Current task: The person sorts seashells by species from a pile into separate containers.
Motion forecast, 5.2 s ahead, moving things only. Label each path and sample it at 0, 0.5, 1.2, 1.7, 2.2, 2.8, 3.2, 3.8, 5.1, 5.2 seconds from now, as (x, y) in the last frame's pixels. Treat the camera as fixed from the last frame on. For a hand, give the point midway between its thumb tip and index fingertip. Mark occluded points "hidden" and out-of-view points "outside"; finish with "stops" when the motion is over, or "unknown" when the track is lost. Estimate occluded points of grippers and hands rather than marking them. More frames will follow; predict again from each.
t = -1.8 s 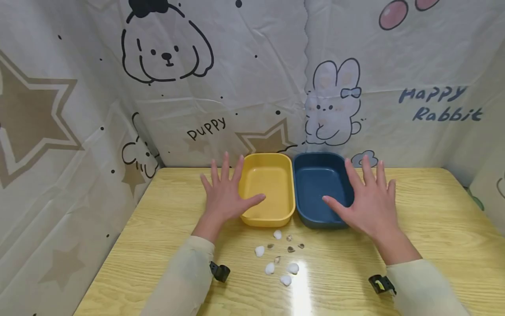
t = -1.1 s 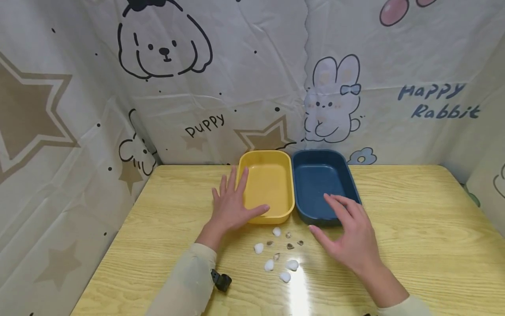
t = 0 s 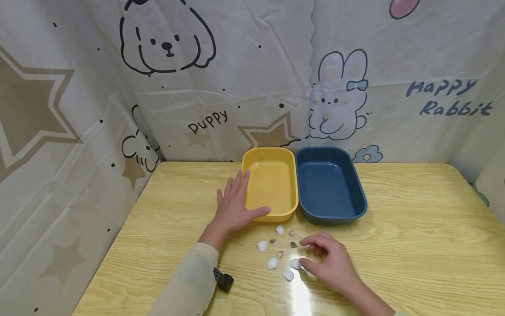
white seashell: (294, 263) (294, 263) (297, 264) (297, 264) (299, 262) (296, 258) (292, 237) (283, 195) (279, 165) (279, 165)
right hand: (298, 250) (296, 261) (298, 262) (298, 262) (299, 261) (296, 257) (294, 237) (285, 196) (280, 166) (280, 167)

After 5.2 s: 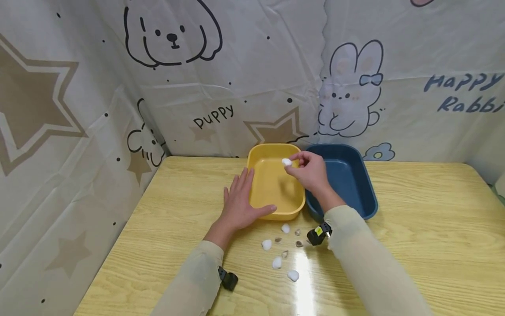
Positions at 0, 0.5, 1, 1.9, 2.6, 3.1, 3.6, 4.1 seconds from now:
right hand: (287, 164) (286, 165) (286, 164) (284, 177) (291, 222) (293, 250) (297, 271) (297, 275)

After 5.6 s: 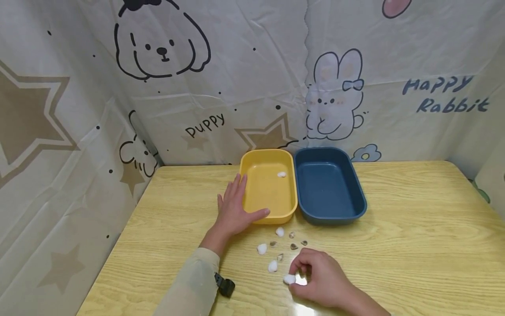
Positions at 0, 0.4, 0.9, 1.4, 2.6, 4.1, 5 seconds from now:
white seashell: (289, 279) (291, 265) (291, 234) (284, 199) (272, 168) (261, 183) (261, 183)
right hand: (290, 277) (291, 265) (292, 234) (284, 200) (273, 171) (275, 172) (273, 224)

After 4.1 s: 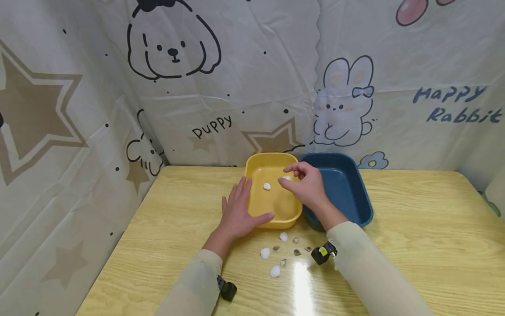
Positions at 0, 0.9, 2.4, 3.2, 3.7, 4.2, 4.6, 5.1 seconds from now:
white seashell: (283, 236) hidden (283, 237) (284, 242) (284, 244) (286, 234) (288, 213) (287, 187)
right hand: (281, 176) (278, 229) (283, 237) (284, 241) (284, 243) (285, 235) (288, 214) (287, 189)

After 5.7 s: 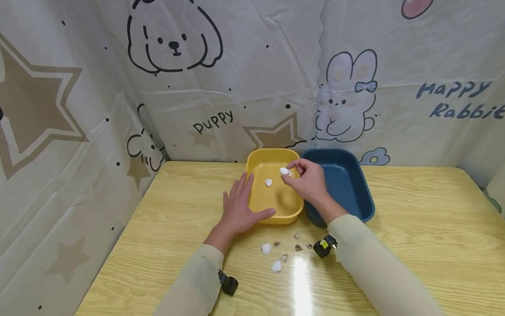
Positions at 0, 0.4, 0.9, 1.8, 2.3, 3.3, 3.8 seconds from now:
white seashell: (284, 171) (285, 174) (287, 178) (290, 187) stops
right hand: (285, 173) (285, 175) (285, 173) (288, 180) (288, 211) (278, 262) (277, 265)

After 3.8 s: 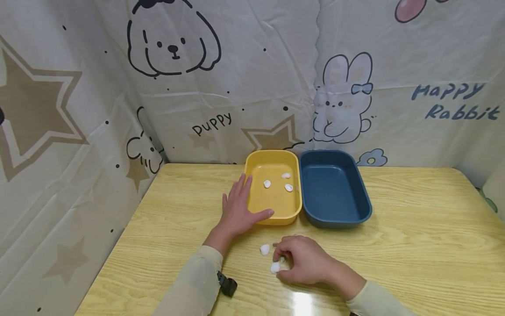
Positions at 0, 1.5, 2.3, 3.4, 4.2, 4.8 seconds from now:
white seashell: (275, 267) (278, 228) (283, 174) (272, 175) stops
right hand: (276, 266) (278, 227) (284, 175) (279, 170) (281, 172) (281, 201)

